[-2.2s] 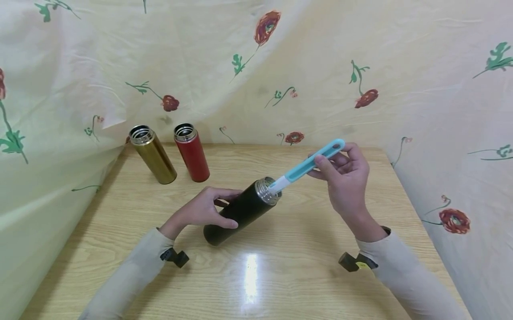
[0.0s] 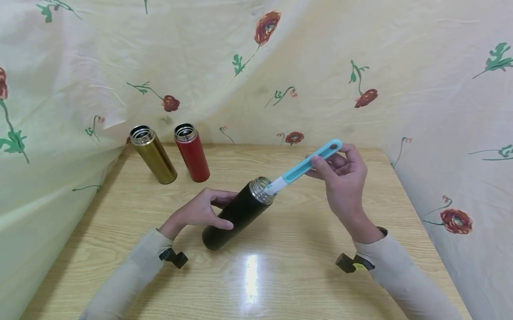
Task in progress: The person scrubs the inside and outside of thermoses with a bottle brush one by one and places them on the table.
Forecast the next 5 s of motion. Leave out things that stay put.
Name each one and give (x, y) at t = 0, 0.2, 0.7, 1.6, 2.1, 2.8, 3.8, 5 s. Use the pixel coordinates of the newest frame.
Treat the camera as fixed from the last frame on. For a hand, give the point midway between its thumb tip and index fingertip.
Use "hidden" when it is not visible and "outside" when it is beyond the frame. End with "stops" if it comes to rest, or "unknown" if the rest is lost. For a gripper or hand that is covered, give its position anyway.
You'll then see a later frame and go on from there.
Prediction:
sponge bottle brush with blue handle: (293, 174) (293, 173) (293, 172) (289, 172) (285, 174) (283, 176) (288, 173) (281, 177)
right hand: (327, 155) (328, 153) (325, 152) (316, 157) (306, 163) (302, 166) (317, 154) (302, 164)

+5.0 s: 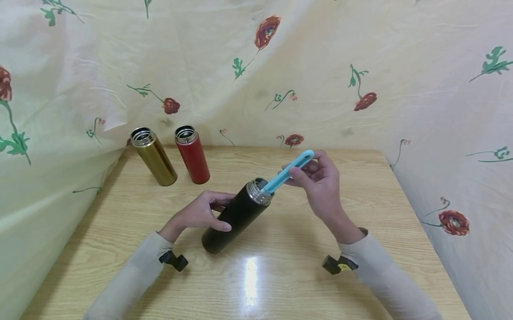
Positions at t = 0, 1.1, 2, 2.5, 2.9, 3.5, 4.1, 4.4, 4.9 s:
sponge bottle brush with blue handle: (281, 178) (290, 175) (279, 186) (279, 184) (281, 182) (285, 180) (289, 175) stops
right hand: (302, 165) (321, 156) (297, 177) (298, 175) (301, 172) (313, 162) (322, 155) (323, 155) (327, 153)

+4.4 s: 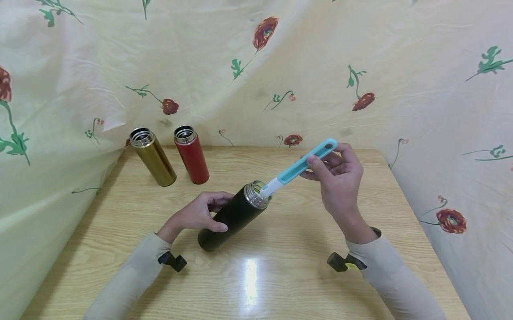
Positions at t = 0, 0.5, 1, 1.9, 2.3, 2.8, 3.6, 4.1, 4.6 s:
sponge bottle brush with blue handle: (289, 173) (290, 173) (292, 171) (303, 168) (310, 165) (317, 163) (344, 152) (352, 148) (343, 147)
left hand: (241, 213) (241, 212) (239, 212) (239, 213) (239, 213) (238, 213) (234, 214) (236, 208) (241, 201)
right hand: (322, 154) (325, 152) (328, 151) (344, 144) (351, 141) (365, 139) (407, 122) (421, 121) (412, 124)

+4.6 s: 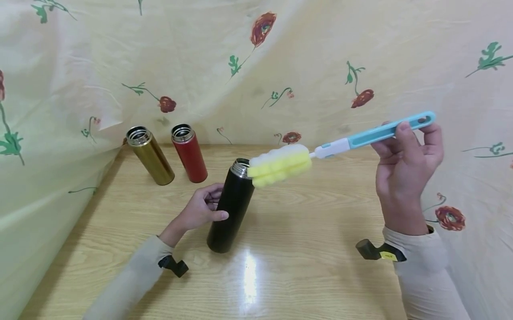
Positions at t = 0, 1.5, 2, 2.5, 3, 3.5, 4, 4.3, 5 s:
black thermos: (232, 205) (232, 201) (228, 195) (228, 192) (229, 190) (230, 194) (231, 199) (235, 201) (237, 201)
sponge bottle brush with blue handle: (341, 145) (290, 158) (280, 180) (278, 209) (278, 218) (285, 200) (291, 172) (290, 159) (293, 154)
left hand: (240, 199) (237, 191) (229, 191) (229, 188) (232, 186) (233, 188) (233, 192) (237, 193) (244, 189)
right hand: (412, 121) (351, 145) (336, 161) (328, 181) (327, 188) (339, 174) (346, 153) (347, 143) (352, 140)

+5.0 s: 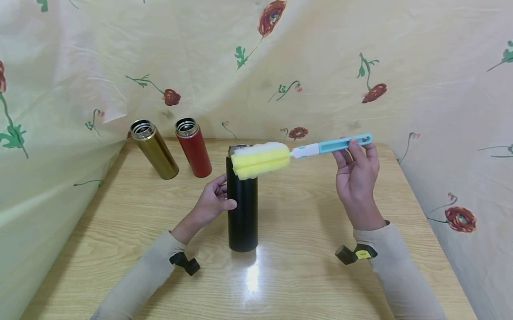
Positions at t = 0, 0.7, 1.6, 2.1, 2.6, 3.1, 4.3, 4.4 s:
sponge bottle brush with blue handle: (301, 152) (303, 154) (302, 156) (303, 160) (297, 181) (293, 208) stops
right hand: (364, 138) (365, 142) (363, 144) (364, 149) (356, 165) (347, 187) (348, 185) (348, 182)

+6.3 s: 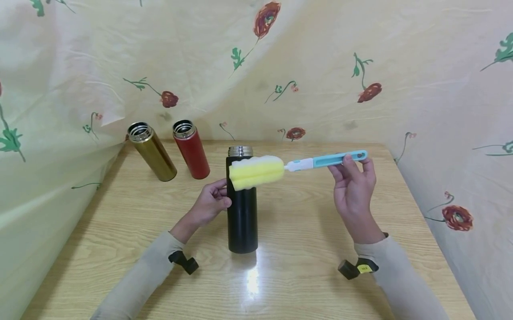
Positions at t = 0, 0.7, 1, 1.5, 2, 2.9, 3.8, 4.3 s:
sponge bottle brush with blue handle: (297, 165) (294, 194) (294, 205) (296, 218) (299, 216) (295, 213) (301, 183) (302, 162)
right hand: (358, 154) (351, 179) (350, 187) (352, 198) (355, 196) (353, 191) (361, 165) (364, 150)

